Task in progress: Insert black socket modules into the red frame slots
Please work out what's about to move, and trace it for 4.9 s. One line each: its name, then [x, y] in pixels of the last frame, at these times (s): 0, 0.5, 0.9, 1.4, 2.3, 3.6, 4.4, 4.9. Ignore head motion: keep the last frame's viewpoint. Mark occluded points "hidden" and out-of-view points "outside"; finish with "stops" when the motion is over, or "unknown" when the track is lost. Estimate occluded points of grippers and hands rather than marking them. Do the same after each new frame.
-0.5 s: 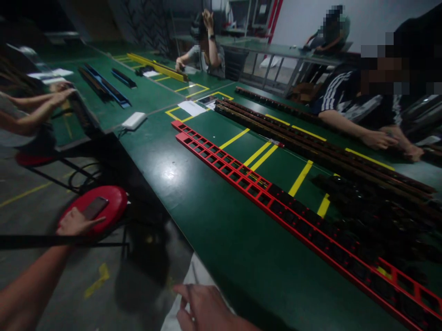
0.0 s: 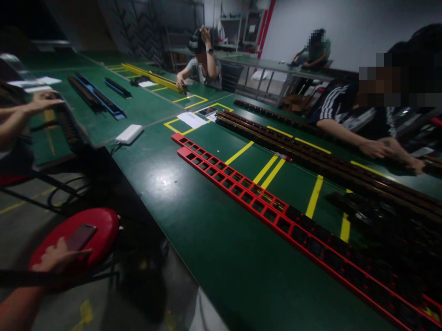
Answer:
smartphone: [101, 272] [128, 295] outside outside outside stops

